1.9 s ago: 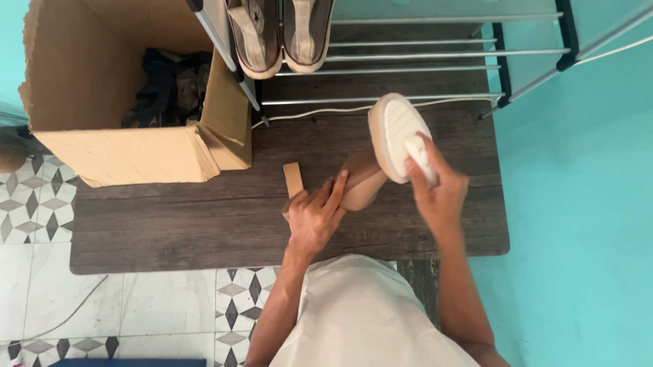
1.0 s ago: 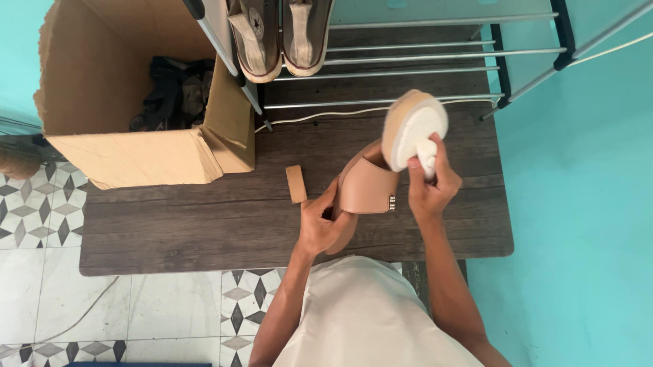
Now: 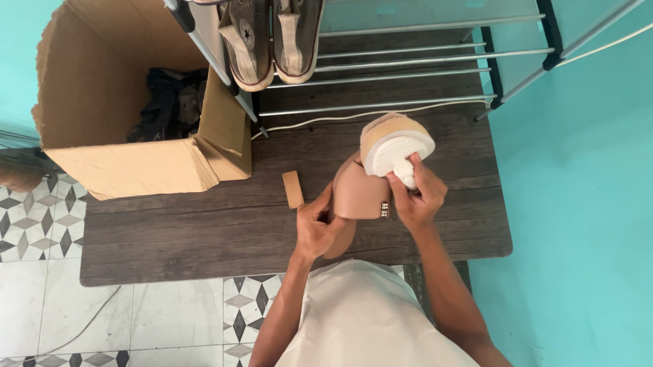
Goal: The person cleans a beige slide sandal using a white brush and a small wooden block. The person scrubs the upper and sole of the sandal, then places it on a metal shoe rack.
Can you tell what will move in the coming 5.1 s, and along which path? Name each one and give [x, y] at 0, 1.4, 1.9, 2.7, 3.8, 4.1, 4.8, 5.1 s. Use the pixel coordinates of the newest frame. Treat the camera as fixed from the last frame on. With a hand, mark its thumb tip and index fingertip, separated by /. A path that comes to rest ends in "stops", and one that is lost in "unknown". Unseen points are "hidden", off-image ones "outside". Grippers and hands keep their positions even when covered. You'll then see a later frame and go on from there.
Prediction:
beige heeled slide sandal: [358, 193] [339, 184] [346, 172] [358, 167] [364, 148] [370, 153] [365, 155] [354, 147]
white sponge brush with handle: [397, 149] [391, 156] [397, 151] [405, 128] [428, 131] [425, 136] [432, 127] [419, 131]
left hand: [348, 211]/[336, 179] [328, 200]/[329, 178] [334, 194]/[325, 157] [348, 192]/[334, 152] [348, 171]/[330, 135] [353, 177]/[341, 140] [351, 177]/[338, 138] [343, 168]/[324, 132]
right hand: [391, 173]/[413, 151] [393, 180]/[399, 155] [402, 178]/[407, 148] [413, 154]/[426, 124] [422, 163]/[436, 137] [423, 164]/[427, 141] [425, 157]/[450, 132] [413, 161]/[437, 138]

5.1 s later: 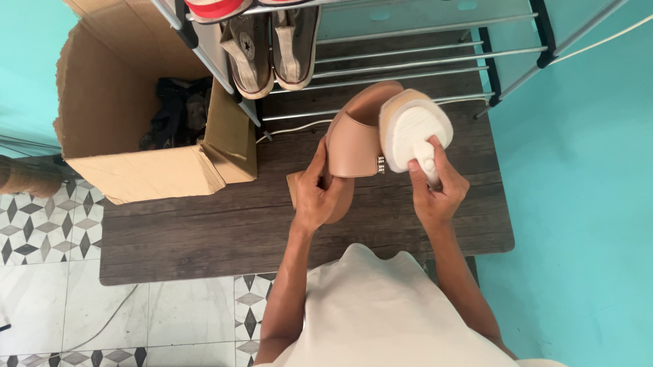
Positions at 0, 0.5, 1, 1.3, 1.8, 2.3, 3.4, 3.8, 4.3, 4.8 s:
beige heeled slide sandal: [353, 150] [339, 155] [346, 150] [366, 160] [352, 164] [345, 159] [353, 152] [363, 158] [363, 162] [322, 147]
white sponge brush with handle: [416, 133] [393, 152] [387, 165] [416, 146] [404, 150] [405, 146] [401, 155] [416, 137] [422, 132] [363, 159]
left hand: [343, 170]/[324, 135] [329, 175]/[314, 141] [336, 171]/[320, 139] [355, 184]/[340, 146] [343, 185]/[325, 149] [335, 179]/[319, 141] [341, 172]/[331, 140] [364, 184]/[358, 158] [368, 189]/[356, 159] [320, 164]/[318, 146]
right hand: [410, 162]/[433, 139] [399, 174]/[405, 150] [393, 185]/[397, 161] [417, 171]/[421, 145] [410, 171]/[422, 143] [410, 168]/[425, 141] [404, 176]/[409, 154] [413, 162]/[412, 144] [415, 159]/[407, 148] [374, 185]/[375, 160]

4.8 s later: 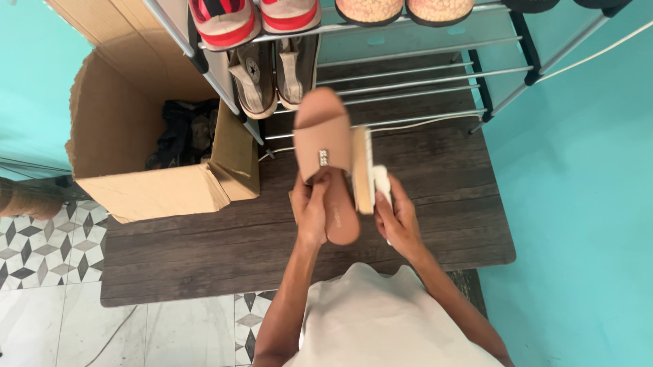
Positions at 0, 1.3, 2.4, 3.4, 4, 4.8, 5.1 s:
beige heeled slide sandal: [326, 161] [323, 156] [291, 157] [358, 181] [374, 188] [353, 151] [356, 103]
white sponge brush with handle: [366, 171] [356, 194] [346, 205] [402, 134] [422, 137] [397, 187] [397, 186]
left hand: [325, 177]/[322, 160] [323, 185]/[301, 165] [279, 179]/[293, 158] [360, 195]/[358, 178] [373, 208]/[365, 182] [357, 173]/[348, 148] [359, 122]/[354, 102]
right hand: [378, 196]/[377, 173] [362, 211]/[366, 182] [360, 214]/[349, 199] [406, 160]/[406, 136] [420, 161]/[440, 135] [390, 197]/[405, 182] [405, 168]/[411, 149]

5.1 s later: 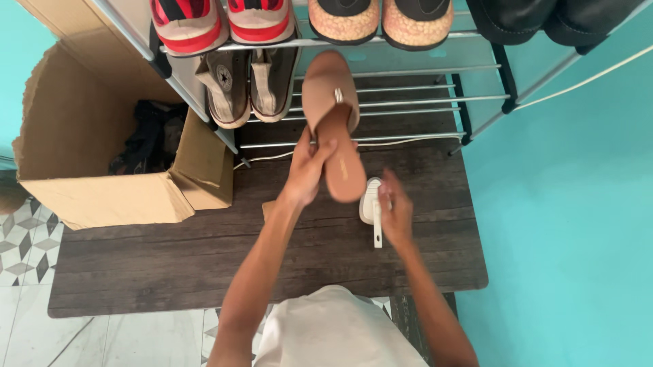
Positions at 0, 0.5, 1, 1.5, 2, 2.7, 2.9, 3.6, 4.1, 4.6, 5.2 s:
beige heeled slide sandal: [334, 120] [341, 79] [332, 75] [326, 77] [335, 71] stops
beige heeled slide sandal: hidden hidden hidden hidden [216, 127] [216, 127] [216, 127] [208, 129] [213, 132] [105, 92] [180, 175]
small wooden block brush: [268, 210] [268, 210] [268, 210] [268, 210] [268, 210] [268, 210] [268, 210] [268, 210] [268, 210] [268, 210] [285, 225]
left hand: [334, 140]/[332, 119] [328, 72]/[335, 66] [333, 132]/[320, 108] [340, 171]/[341, 161] [239, 175]/[240, 165] [192, 185]/[188, 170] [179, 188]/[178, 175] [219, 147]/[210, 145] [226, 137]/[217, 136] [112, 114]/[126, 111] [193, 224]/[192, 196]
right hand: [381, 187]/[389, 168] [328, 118]/[354, 78] [324, 107]/[343, 73] [319, 105]/[339, 71] [334, 112]/[384, 77] [200, 176]/[207, 171] [199, 182]/[207, 179] [188, 181]/[195, 180] [186, 182]/[192, 180] [185, 171]/[183, 161] [282, 237]/[277, 212]

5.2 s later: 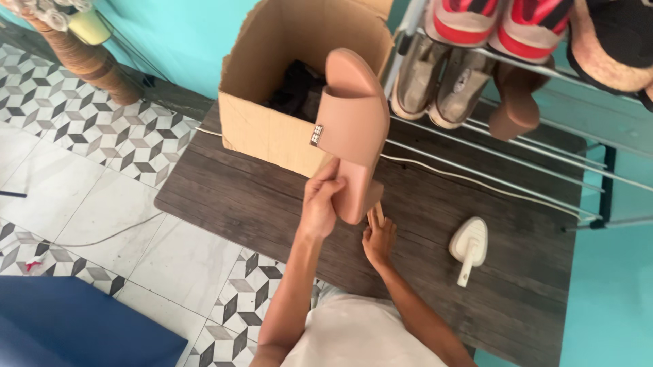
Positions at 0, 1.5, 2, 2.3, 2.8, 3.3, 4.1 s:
beige heeled slide sandal: [353, 131] [508, 141] [471, 143] [490, 153] [477, 153] [467, 150] [447, 145]
small wooden block brush: [375, 214] [501, 246] [477, 247] [485, 234] [492, 237] [500, 229] [500, 230]
left hand: [345, 178]/[345, 153] [503, 212]/[518, 173] [476, 205]/[482, 170] [475, 220]/[490, 183] [477, 217]/[484, 183] [476, 215]/[469, 191] [470, 203]/[465, 183]
right hand: [366, 224]/[373, 200] [510, 267]/[518, 232] [481, 267]/[497, 237] [487, 256]/[501, 226] [493, 260]/[512, 230] [480, 246]/[521, 224] [478, 245]/[519, 228]

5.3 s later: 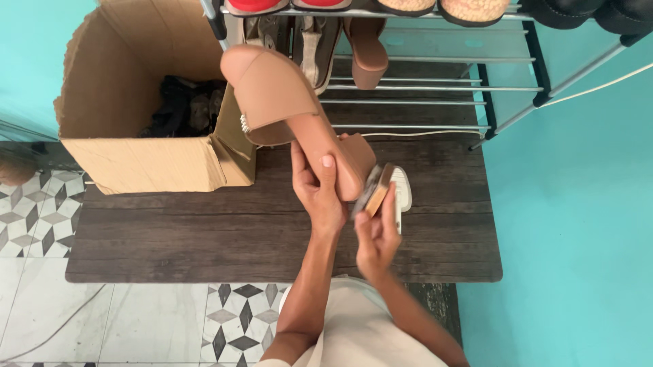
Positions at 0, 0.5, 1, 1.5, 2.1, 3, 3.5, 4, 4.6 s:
beige heeled slide sandal: [291, 110] [280, 119] [279, 123] [280, 124] [280, 135] [288, 175] [287, 177] [290, 178] [303, 176]
small wooden block brush: [374, 191] [369, 200] [381, 191] [394, 182] [397, 183] [405, 182] [397, 186] [397, 191] [412, 183]
left hand: [328, 156]/[309, 127] [326, 157]/[300, 137] [337, 168]/[298, 134] [346, 179]/[293, 133] [348, 183]/[308, 136] [354, 192]/[304, 135] [344, 186]/[305, 139] [336, 181]/[311, 143] [348, 173]/[325, 149]
right hand: [362, 217]/[391, 186] [362, 222]/[388, 187] [368, 218]/[397, 183] [382, 208]/[409, 173] [392, 208]/[409, 175] [408, 198]/[414, 167] [402, 201]/[407, 170] [403, 203]/[407, 175] [413, 196]/[421, 168]

